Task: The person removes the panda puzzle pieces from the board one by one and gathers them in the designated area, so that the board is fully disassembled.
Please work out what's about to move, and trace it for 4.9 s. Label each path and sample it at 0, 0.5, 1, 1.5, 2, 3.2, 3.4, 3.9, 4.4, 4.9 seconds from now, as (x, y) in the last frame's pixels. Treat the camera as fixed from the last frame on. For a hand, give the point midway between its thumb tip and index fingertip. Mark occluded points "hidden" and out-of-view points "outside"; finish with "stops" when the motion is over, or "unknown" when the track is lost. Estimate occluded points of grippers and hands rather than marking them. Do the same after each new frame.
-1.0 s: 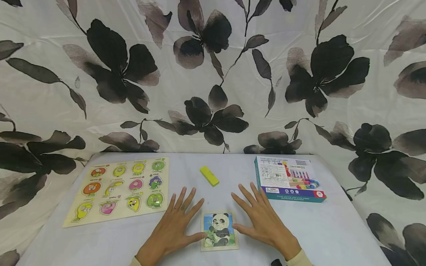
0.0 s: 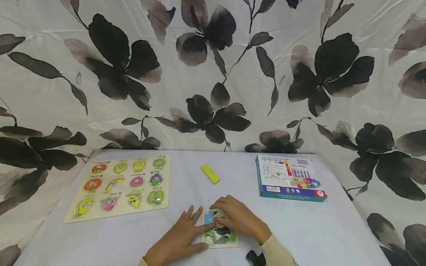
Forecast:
blue sky corner puzzle piece: (209, 218) (209, 218) (209, 218) (209, 218) (209, 218) (209, 217) (209, 217) (209, 217) (210, 215) (232, 209)
right hand: (205, 213) (201, 214) (203, 211) (204, 209) (204, 209) (204, 209) (203, 211) (202, 212) (205, 207) (227, 202)

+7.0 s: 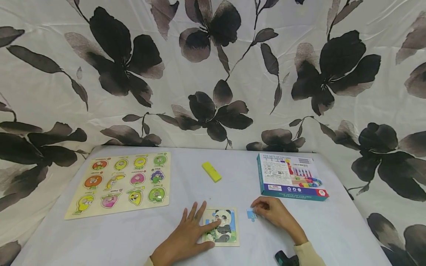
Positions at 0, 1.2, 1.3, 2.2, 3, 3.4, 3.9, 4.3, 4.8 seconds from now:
right hand: (246, 206) (208, 212) (208, 212) (208, 213) (209, 210) (212, 210) stops

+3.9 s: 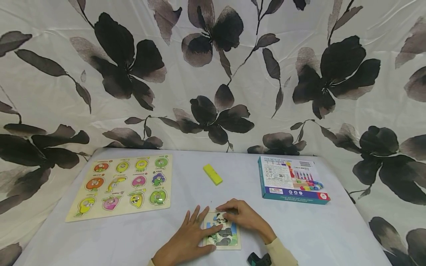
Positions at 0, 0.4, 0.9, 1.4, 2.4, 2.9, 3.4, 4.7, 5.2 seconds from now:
panda face puzzle piece: (221, 218) (221, 218) (221, 217) (231, 210) (270, 214) stops
right hand: (213, 211) (214, 213) (215, 210) (226, 204) (264, 207) (262, 210) (261, 210) (253, 205) (223, 209)

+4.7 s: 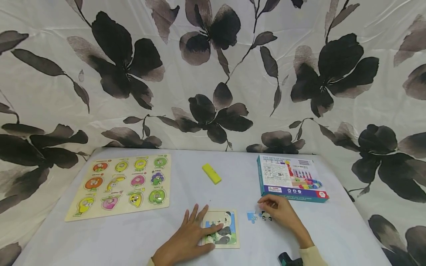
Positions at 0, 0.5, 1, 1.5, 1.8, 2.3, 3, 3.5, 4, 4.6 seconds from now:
right hand: (252, 204) (222, 207) (217, 210) (217, 213) (217, 212) (216, 211) (220, 210) stops

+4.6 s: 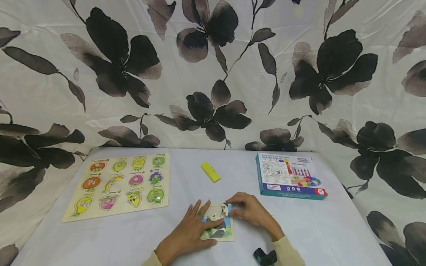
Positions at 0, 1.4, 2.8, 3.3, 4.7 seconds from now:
panda ear and sky corner puzzle piece: (227, 209) (280, 213) stops
right hand: (221, 206) (273, 209) (272, 209) (274, 211) (198, 213)

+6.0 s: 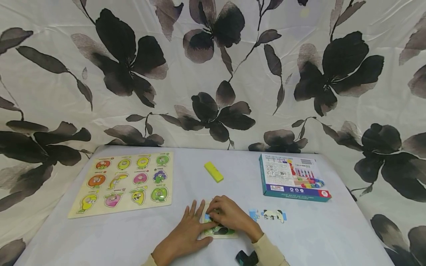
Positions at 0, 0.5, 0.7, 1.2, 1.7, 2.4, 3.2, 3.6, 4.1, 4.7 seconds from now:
blue and green bamboo puzzle piece: (208, 218) (209, 218) (208, 218) (209, 217) (209, 217) (209, 217) (210, 216) (212, 214) (232, 213) (253, 218)
right hand: (202, 214) (202, 213) (202, 212) (203, 213) (204, 213) (205, 211) (206, 211) (207, 209) (227, 207) (249, 215)

